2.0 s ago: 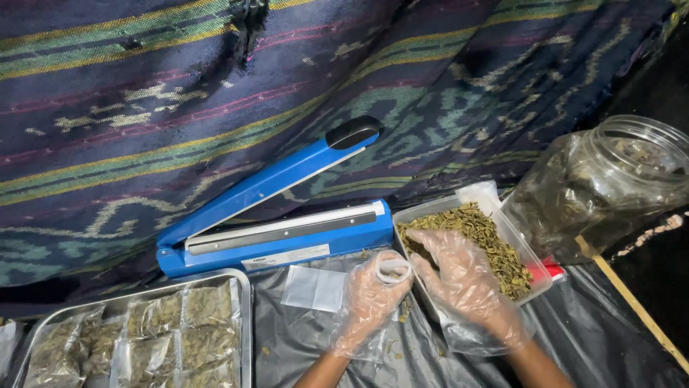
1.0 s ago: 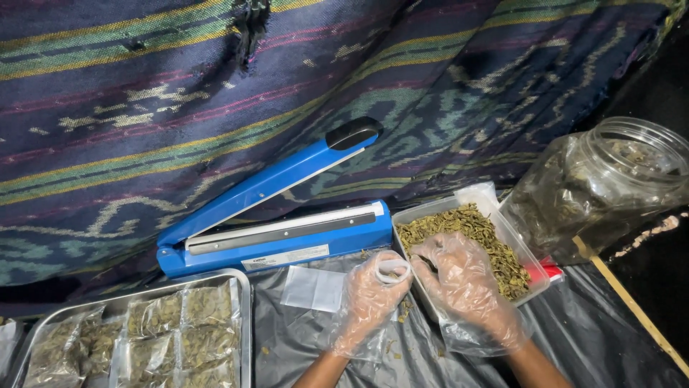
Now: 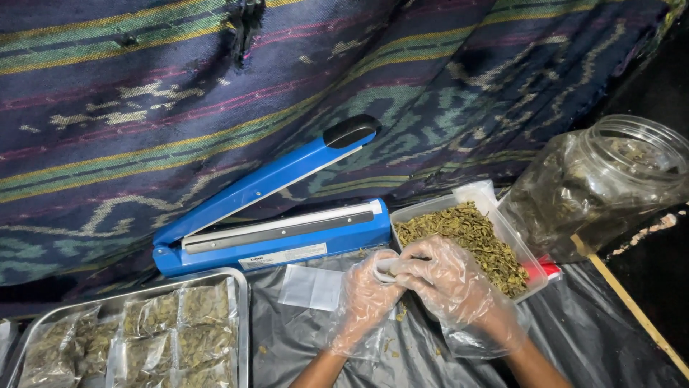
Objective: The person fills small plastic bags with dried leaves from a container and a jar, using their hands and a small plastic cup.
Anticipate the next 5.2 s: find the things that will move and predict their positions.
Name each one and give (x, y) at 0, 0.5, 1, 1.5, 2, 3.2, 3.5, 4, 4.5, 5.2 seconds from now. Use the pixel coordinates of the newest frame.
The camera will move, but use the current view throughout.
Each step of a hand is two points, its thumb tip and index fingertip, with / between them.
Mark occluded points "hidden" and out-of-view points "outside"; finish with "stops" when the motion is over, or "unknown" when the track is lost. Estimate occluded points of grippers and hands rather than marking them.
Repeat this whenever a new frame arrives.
right hand: (401, 277)/(394, 267) (405, 271)/(395, 260) (416, 260)/(405, 244) (417, 259)/(412, 252) (417, 260)/(406, 252) (416, 258)/(418, 236) (421, 254)/(415, 243) (422, 252)/(415, 247) (418, 255)/(408, 248) (405, 275)/(389, 267)

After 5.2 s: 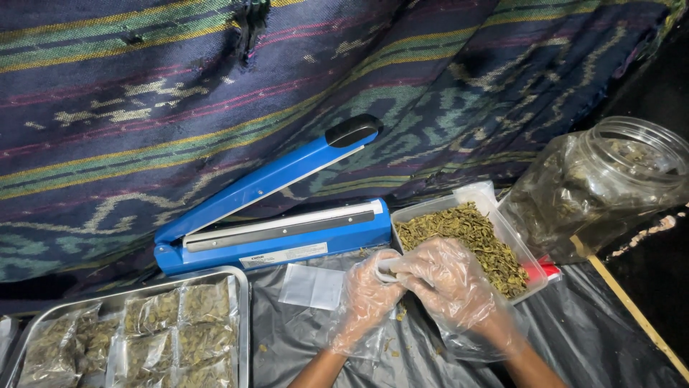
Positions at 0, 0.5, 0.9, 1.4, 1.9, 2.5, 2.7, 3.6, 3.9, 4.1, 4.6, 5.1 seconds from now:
right hand: (406, 274)/(390, 266) (414, 258)/(404, 242) (417, 257)/(413, 243) (418, 257)/(416, 253) (412, 261)/(406, 253) (401, 272)/(392, 264) (400, 271)/(390, 262) (418, 259)/(418, 230) (426, 255)/(414, 243) (437, 257)/(429, 237) (426, 255)/(418, 244) (427, 257)/(422, 248)

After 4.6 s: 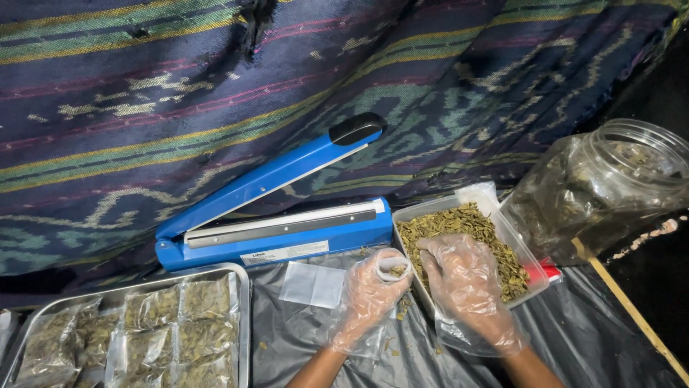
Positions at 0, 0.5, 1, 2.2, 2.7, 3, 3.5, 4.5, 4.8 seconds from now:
left hand: (409, 271)/(404, 261) (409, 271)/(404, 261) (409, 271)/(405, 262) (409, 270)/(404, 262) (407, 273)/(404, 261) (410, 274)/(399, 253) (386, 262)/(392, 258) (377, 260)/(384, 264) (382, 265)/(391, 266)
right hand: (428, 255)/(420, 244) (429, 256)/(423, 247) (424, 247)/(421, 240) (424, 251)/(415, 243) (411, 271)/(392, 258) (403, 278)/(390, 265) (410, 270)/(400, 263) (401, 277)/(400, 261) (406, 276)/(392, 269)

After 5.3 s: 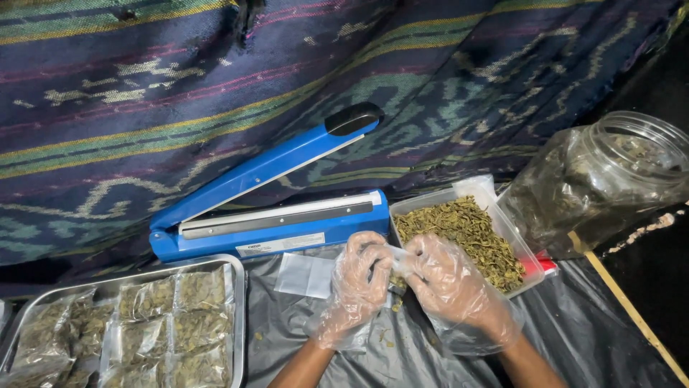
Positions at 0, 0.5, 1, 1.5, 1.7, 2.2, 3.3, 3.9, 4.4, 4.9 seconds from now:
small clear plastic bag: (397, 267) (397, 266) (396, 266) (394, 265) (393, 263) (385, 260) stops
left hand: (381, 257)/(388, 259) (381, 258)/(388, 257) (380, 257)/(387, 259) (376, 253)/(383, 258) (382, 251)/(389, 243) (412, 279)/(403, 255) (412, 269)/(399, 247) (413, 267)/(400, 246) (410, 268)/(407, 252) (406, 269)/(404, 257)
right hand: (406, 266)/(393, 260) (408, 266)/(395, 258) (413, 270)/(388, 250) (403, 270)/(399, 259) (402, 265)/(398, 255) (408, 263)/(398, 252) (413, 252)/(407, 246) (417, 245)/(413, 238) (406, 260)/(394, 246) (412, 260)/(400, 249)

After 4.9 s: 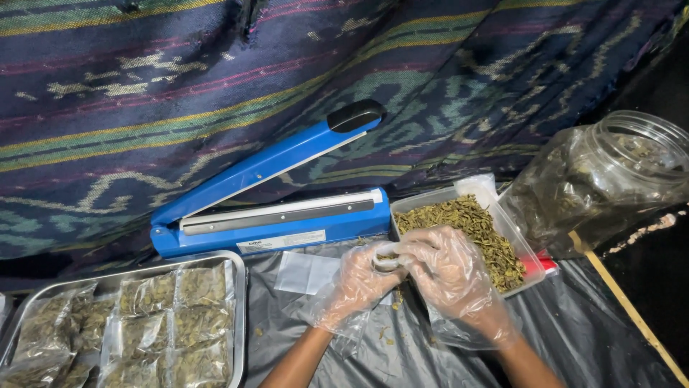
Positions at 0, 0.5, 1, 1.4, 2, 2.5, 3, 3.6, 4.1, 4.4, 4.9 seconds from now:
right hand: (412, 257)/(401, 247) (429, 236)/(423, 231) (409, 250)/(409, 244) (420, 242)/(417, 237) (406, 259)/(398, 256) (408, 258)/(402, 255) (443, 223)/(441, 210) (455, 229)/(451, 203) (469, 227)/(446, 219) (468, 220)/(475, 201) (463, 228)/(465, 223)

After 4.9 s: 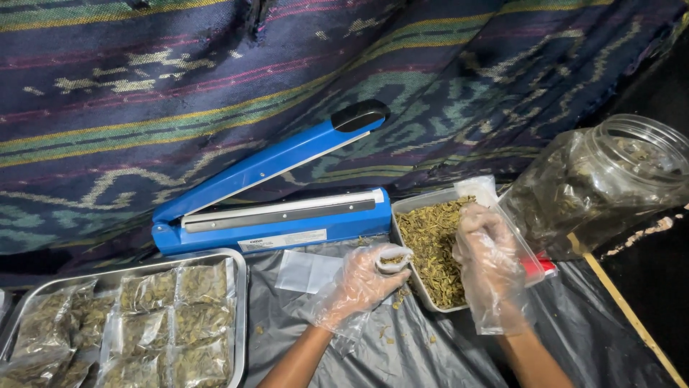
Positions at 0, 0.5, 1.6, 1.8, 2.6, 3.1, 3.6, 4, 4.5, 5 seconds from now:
right hand: (463, 229)/(465, 224) (447, 229)/(467, 252) (445, 231)/(459, 261) (444, 239)/(429, 242) (432, 225)/(447, 205) (452, 225)/(447, 217) (440, 247)/(442, 240) (438, 240)/(443, 235) (411, 257)/(407, 255) (417, 253)/(408, 255)

